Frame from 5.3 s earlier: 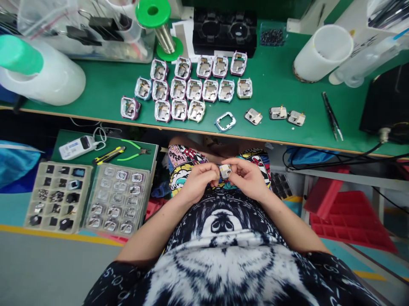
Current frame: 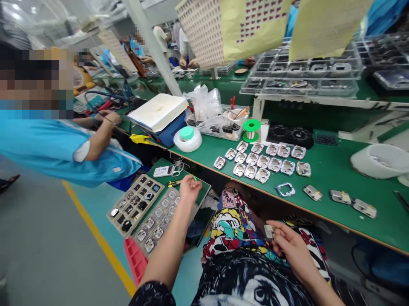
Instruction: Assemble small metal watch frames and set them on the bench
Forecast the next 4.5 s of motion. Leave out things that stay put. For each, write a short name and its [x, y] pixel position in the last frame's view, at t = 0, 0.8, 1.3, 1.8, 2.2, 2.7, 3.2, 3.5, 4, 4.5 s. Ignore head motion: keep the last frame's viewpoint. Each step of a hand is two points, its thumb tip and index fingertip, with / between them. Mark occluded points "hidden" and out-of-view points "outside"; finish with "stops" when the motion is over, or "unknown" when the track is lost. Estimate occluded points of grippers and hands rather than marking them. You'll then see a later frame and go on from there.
small silver watch module: [269, 231] [307, 241] [297, 241] [312, 242] [397, 231] [391, 227] stops
light blue watch frame: [285, 190] [285, 190] [285, 190] [285, 190] [285, 190] [289, 193] [301, 250] [304, 256] [300, 254] [296, 254]
left hand: [192, 173]/[190, 180] [306, 256]/[303, 226] [294, 250]/[297, 232] [290, 243]/[294, 225] [288, 205]/[288, 192] [292, 203]/[293, 195] [295, 261]/[307, 259] [298, 266]/[311, 261] [299, 262]/[307, 269] [293, 261]/[300, 269]
right hand: [270, 232]/[265, 223] [308, 250]/[301, 229] [300, 251]/[293, 230] [313, 253]/[310, 230] [390, 236]/[400, 224] [384, 241]/[400, 230] [319, 274]/[302, 236] [318, 281]/[300, 242] [301, 271]/[295, 243] [297, 270]/[291, 243]

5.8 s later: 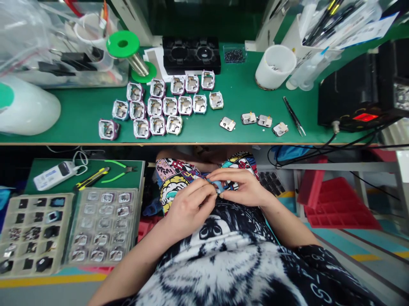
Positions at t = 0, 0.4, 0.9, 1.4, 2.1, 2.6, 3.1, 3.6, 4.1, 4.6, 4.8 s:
light blue watch frame: [217, 186] [217, 183] [215, 180] [213, 181] [213, 180] [212, 175] [210, 179] [209, 180] stops
left hand: [212, 194]/[214, 199] [211, 192]/[213, 197] [215, 191]/[216, 183] [212, 190]/[215, 187] [209, 190]/[209, 190] [207, 186]/[215, 178] [203, 189]/[213, 185] [206, 190]/[213, 188] [206, 190]/[210, 192] stops
right hand: [218, 193]/[207, 180] [220, 187]/[211, 174] [220, 185]/[216, 170] [217, 186]/[212, 172] [215, 184]/[210, 171] [216, 180]/[212, 169] [210, 188]/[204, 171] [211, 192]/[204, 173] [210, 192]/[202, 176] stops

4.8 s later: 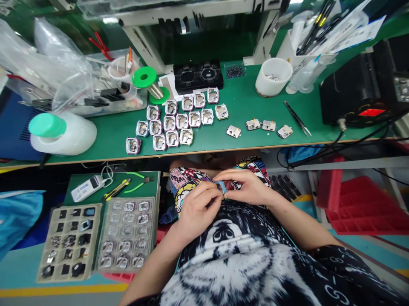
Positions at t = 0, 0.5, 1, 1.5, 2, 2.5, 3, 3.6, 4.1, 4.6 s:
left hand: [220, 195]/[224, 198] [220, 196]/[224, 200] [220, 196]/[222, 200] [218, 195]/[220, 199] [218, 193]/[221, 192] [215, 189]/[206, 193] [217, 191]/[218, 195] [212, 184]/[210, 196] [215, 184]/[218, 183] [214, 185]/[216, 189]
right hand: [223, 195]/[213, 181] [223, 198]/[214, 184] [223, 197]/[214, 183] [226, 193]/[216, 181] [226, 193]/[217, 179] [227, 190]/[220, 175] [227, 192]/[219, 175] [227, 193]/[220, 176] [226, 193]/[218, 176] [222, 188]/[217, 180]

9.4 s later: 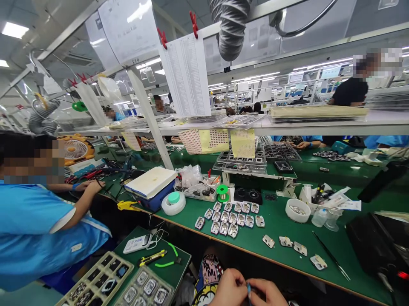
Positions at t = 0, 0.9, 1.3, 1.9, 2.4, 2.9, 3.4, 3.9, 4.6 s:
light blue watch frame: [249, 290] [243, 299] [242, 286] [244, 284] [247, 285] [245, 287] [243, 289] [249, 301] [248, 299]
left hand: [246, 290]/[245, 290] [238, 298]/[239, 299] [238, 289]/[238, 292] [239, 280]/[240, 286] [239, 279]/[241, 286] [241, 282]/[244, 286] [241, 289]/[240, 300] [243, 293]/[241, 303] [242, 294]/[245, 299]
right hand: [247, 295]/[245, 294] [241, 302]/[239, 293] [241, 293]/[238, 284] [244, 294]/[240, 276] [247, 291]/[243, 276] [245, 295]/[241, 277] outside/[239, 283] outside/[241, 288] outside/[242, 289]

